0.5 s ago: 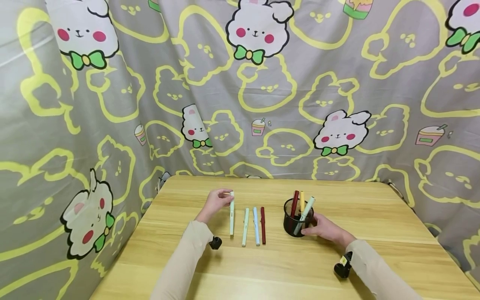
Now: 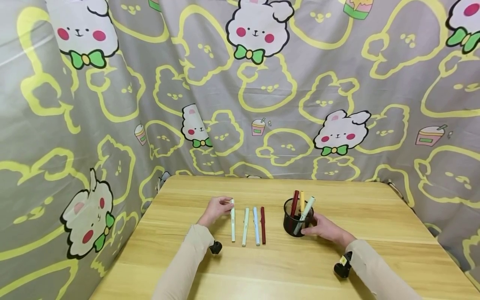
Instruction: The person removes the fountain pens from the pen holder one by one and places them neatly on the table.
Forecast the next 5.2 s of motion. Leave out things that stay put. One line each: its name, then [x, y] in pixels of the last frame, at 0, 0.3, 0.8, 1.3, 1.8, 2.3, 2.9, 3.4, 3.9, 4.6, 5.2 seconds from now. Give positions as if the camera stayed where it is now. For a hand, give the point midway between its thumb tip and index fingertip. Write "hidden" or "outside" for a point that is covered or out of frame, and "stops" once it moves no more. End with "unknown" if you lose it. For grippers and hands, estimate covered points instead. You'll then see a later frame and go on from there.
left hand: [233, 204] [235, 206] [237, 209] [239, 213] [240, 213] [240, 214] [239, 212] [249, 198] [287, 200] [306, 201] [313, 199]

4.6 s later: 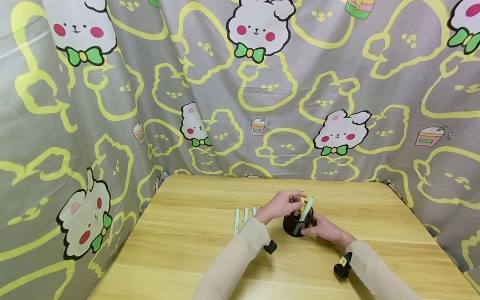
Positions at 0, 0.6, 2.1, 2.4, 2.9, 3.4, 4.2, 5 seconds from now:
pale green fountain pen: [305, 214] [305, 214] [296, 213] [296, 213] [296, 204] [289, 197] [249, 193] [223, 213]
left hand: [307, 202] [313, 200] [302, 200] [300, 198] [295, 188] [284, 180] [242, 175] [223, 195]

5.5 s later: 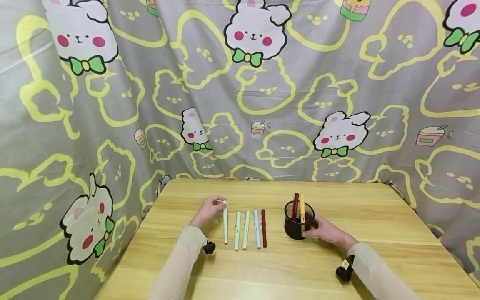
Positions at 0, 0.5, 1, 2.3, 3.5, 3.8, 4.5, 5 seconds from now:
left hand: [226, 204] [228, 209] [231, 212] [233, 216] [267, 196] [282, 196] [297, 196] [298, 196]

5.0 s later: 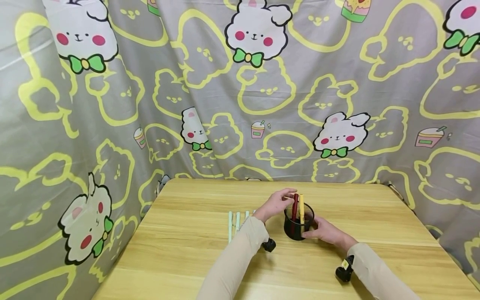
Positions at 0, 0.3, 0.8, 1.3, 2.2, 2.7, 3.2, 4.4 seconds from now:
dark red fountain pen: [295, 210] [295, 210] [294, 210] [292, 210] [292, 210] [292, 210] [288, 205] [242, 197]
left hand: [298, 197] [298, 198] [296, 197] [295, 198] [295, 199] [295, 196] [290, 188] [241, 178]

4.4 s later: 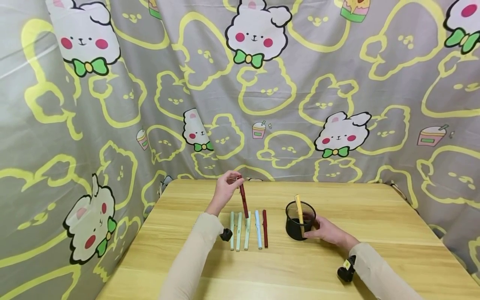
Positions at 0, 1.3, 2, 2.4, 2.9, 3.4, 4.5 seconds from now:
dark red fountain pen: [244, 197] [220, 221] [223, 224] [223, 226] stops
left hand: [242, 178] [222, 202] [223, 207] [224, 210] [226, 213] stops

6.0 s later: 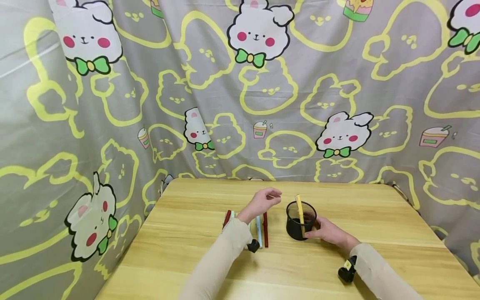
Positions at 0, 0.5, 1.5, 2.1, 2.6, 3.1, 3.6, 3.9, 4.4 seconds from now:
yellow fountain pen: [301, 214] [301, 214] [301, 214] [300, 212] [298, 202] [284, 189] [254, 188] [239, 193] [224, 204]
left hand: [283, 198] [297, 197] [302, 200] [300, 197] [292, 183] [272, 171] [243, 169] [230, 175] [220, 184]

